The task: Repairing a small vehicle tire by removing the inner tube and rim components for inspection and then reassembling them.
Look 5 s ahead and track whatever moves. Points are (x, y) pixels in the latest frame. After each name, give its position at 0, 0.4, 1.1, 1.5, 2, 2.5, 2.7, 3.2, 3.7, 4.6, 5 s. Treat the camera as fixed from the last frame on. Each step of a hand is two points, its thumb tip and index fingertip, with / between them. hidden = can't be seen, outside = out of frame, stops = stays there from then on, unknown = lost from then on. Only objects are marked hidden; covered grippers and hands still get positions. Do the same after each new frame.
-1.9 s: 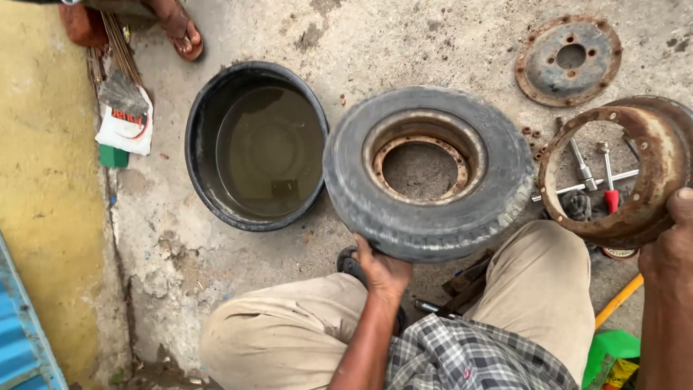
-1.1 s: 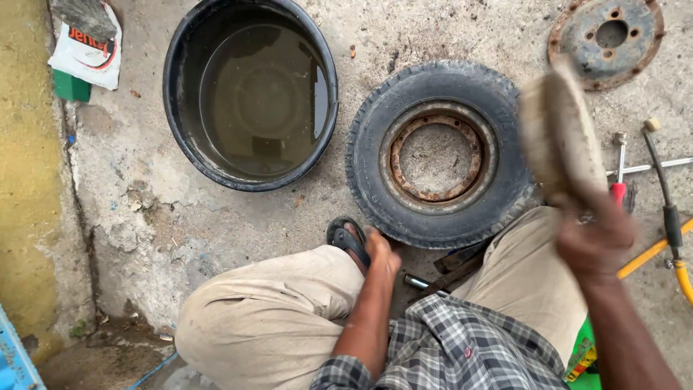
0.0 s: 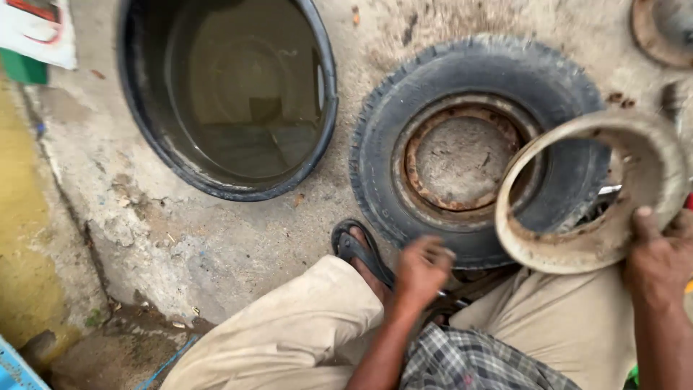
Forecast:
cream metal rim half ring: (593, 192) (598, 185) (519, 192) (471, 180) (469, 177) (468, 175) (468, 173) (465, 173) (466, 174) (465, 177) (460, 183)
left hand: (446, 252)/(444, 240) (439, 209)/(442, 184) (438, 181)/(438, 170) (398, 185)/(398, 174) (394, 185)/(393, 177) (393, 180)/(390, 174) (391, 177)/(389, 172) (392, 170)/(388, 170) (401, 130)/(383, 114) (410, 120)/(381, 95) (412, 128)/(390, 101)
right hand: (632, 214)/(645, 214) (647, 205)/(653, 202) (589, 187)/(607, 194) (538, 164)/(554, 152) (530, 152)/(539, 146) (530, 159)/(541, 144) (531, 160)/(541, 149) (529, 159)/(533, 156) (525, 121)/(555, 87) (481, 212)/(488, 191) (460, 215)/(482, 208)

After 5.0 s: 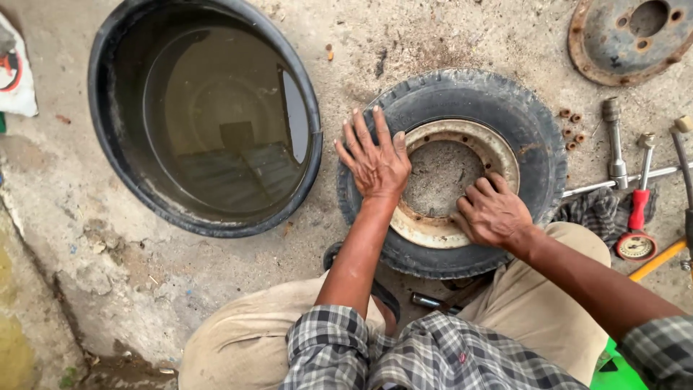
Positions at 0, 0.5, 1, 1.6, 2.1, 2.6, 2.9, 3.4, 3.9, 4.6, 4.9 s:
rusty wheel hub disc: (633, 31) (633, 31) (633, 31) (633, 31) (633, 31) (633, 31) (633, 31) (633, 31) outside (638, 172) (495, 243)
left hand: (400, 132)/(377, 107) (402, 133)/(380, 107) (411, 140)/(386, 105) (409, 155)/(378, 97) (408, 148)/(372, 90) (407, 149)/(373, 87) (405, 143)/(369, 83) (402, 142)/(365, 80) (406, 146)/(367, 83) (404, 134)/(365, 79) (433, 215)/(437, 187)
right hand: (453, 215)/(472, 206) (452, 227)/(465, 218) (463, 224)/(474, 216) (466, 214)/(474, 209) (470, 212)/(483, 206) (588, 118)/(623, 88) (588, 109)/(601, 86) (602, 88)/(627, 60) (613, 66)/outside (648, 235)/(674, 156) (529, 258)/(510, 206)

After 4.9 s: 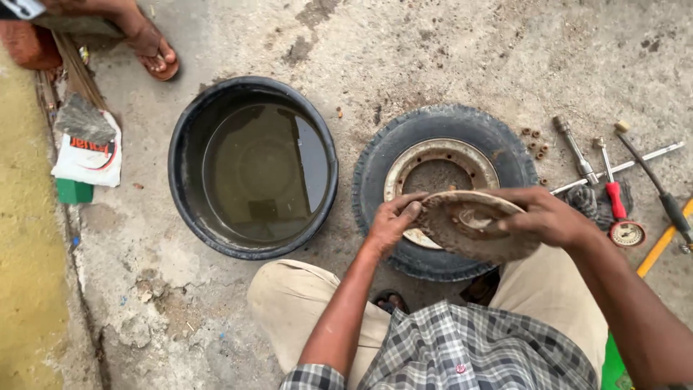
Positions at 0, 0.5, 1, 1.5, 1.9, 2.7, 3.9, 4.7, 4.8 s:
rusty wheel hub disc: (476, 224) (445, 213) (444, 203) (433, 195) (428, 190) (436, 190) (432, 185) stops
left hand: (421, 206)/(423, 190) (407, 213)/(401, 208) (404, 203)/(397, 197) (403, 194)/(390, 182) (385, 185)/(370, 163) (391, 173)/(358, 142) (387, 179)/(359, 143) (386, 182)/(357, 142) (389, 185)/(357, 145)
right hand: (504, 227)/(482, 193) (476, 205)/(484, 179) (482, 188)/(486, 168) (475, 191)/(477, 167) (433, 207)/(427, 191) (435, 211)/(412, 183) (424, 211)/(412, 187) (425, 212)/(408, 192) (422, 212)/(406, 192)

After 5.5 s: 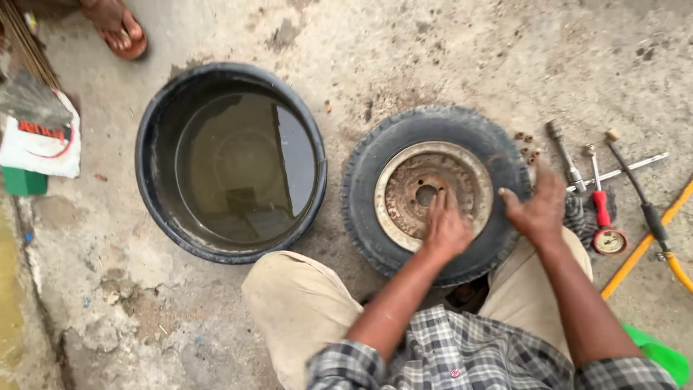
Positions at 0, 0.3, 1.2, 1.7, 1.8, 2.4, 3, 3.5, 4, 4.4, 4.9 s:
small black tire with rusty inner rim: (435, 195) (435, 195) (459, 190) (454, 213) (448, 211) (459, 200) (519, 194) (533, 179) (460, 173) (442, 170) (439, 164)
cream metal rim half ring: (433, 197) (433, 197) (449, 196) (432, 220) (426, 218) (429, 202) (496, 187) (488, 180) hidden hidden hidden
rusty wheel hub disc: (430, 195) (433, 193) (442, 194) (433, 214) (428, 212) (431, 201) (492, 191) (486, 184) (453, 168) (432, 172) (430, 167)
left hand: (465, 216)/(452, 186) (499, 214)/(446, 190) (546, 199)/(477, 185) (551, 280)/(464, 215) (545, 273)/(460, 213) (512, 219)/(458, 192) (586, 251)/(519, 192) (596, 249)/(506, 171) (365, 232)/(384, 217) (346, 226)/(370, 219) (379, 193)/(375, 178)
right hand: (505, 192)/(534, 162) (498, 196)/(548, 159) (565, 160)/(531, 169) (521, 207)/(503, 208) (523, 206)/(505, 205) (529, 200)/(505, 195) (573, 204)/(531, 188) (564, 184)/(519, 173) (410, 196)/(425, 160) (398, 211)/(410, 169) (406, 203)/(411, 167)

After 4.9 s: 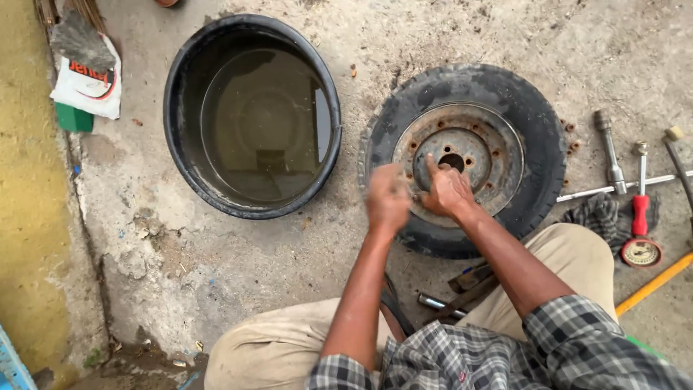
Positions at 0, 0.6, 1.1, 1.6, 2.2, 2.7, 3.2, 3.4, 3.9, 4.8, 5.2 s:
small black tire with rusty inner rim: (462, 160) (460, 156) (460, 156) (460, 156) (460, 156) (472, 153) (466, 149) (466, 155) (472, 154) (477, 135) (476, 149)
rusty wheel hub disc: (452, 163) (451, 155) (448, 159) (451, 156) (450, 158) (460, 153) (456, 148) (457, 154) (462, 153) (466, 136) (467, 147)
left hand: (393, 181)/(391, 166) (439, 165)/(451, 160) (438, 174)/(441, 178) (440, 188)/(444, 172) (447, 167)/(445, 165) (470, 185)/(457, 170) (477, 173)/(457, 168) (470, 178)/(460, 168) (457, 172)/(458, 165) (462, 174)/(464, 164) (461, 174)/(464, 166)
right hand: (421, 197)/(432, 160) (424, 191)/(432, 165) (508, 173)/(566, 140) (513, 166)/(581, 123) (507, 173)/(578, 135) (516, 181)/(588, 174) (510, 191)/(573, 184) (501, 198)/(581, 185) (484, 212)/(569, 185) (472, 211)/(547, 163) (478, 211)/(553, 158)

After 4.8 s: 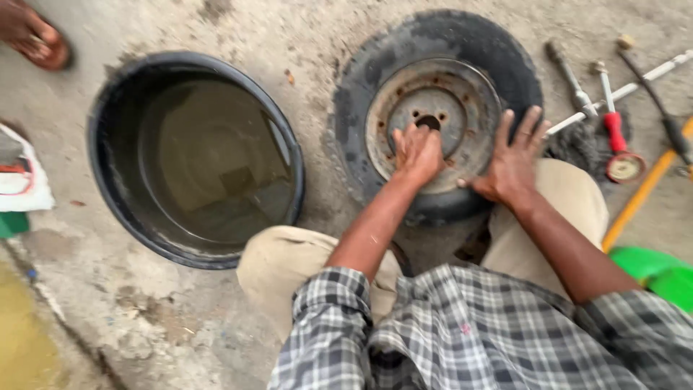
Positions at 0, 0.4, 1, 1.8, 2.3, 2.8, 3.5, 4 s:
rusty wheel hub disc: (428, 124) (433, 133) (438, 133) (430, 130) (421, 126) (438, 119) (439, 120) (433, 133)
small rusty nut: hidden hidden hidden hidden hidden (565, 90) (561, 122) (487, 153)
left hand: (438, 161)/(435, 150) (437, 160)/(436, 151) (443, 160)/(440, 157) (437, 163)/(435, 145) (427, 148)/(427, 139) (448, 157)/(444, 135) (442, 153)/(442, 136) (437, 159)/(439, 146)
right hand: (461, 191)/(512, 121) (467, 190)/(516, 115) (451, 209)/(463, 178) (439, 220)/(435, 190) (434, 219)/(432, 191) (569, 89)/(566, 72) (566, 118)/(562, 112) (487, 157)/(492, 147)

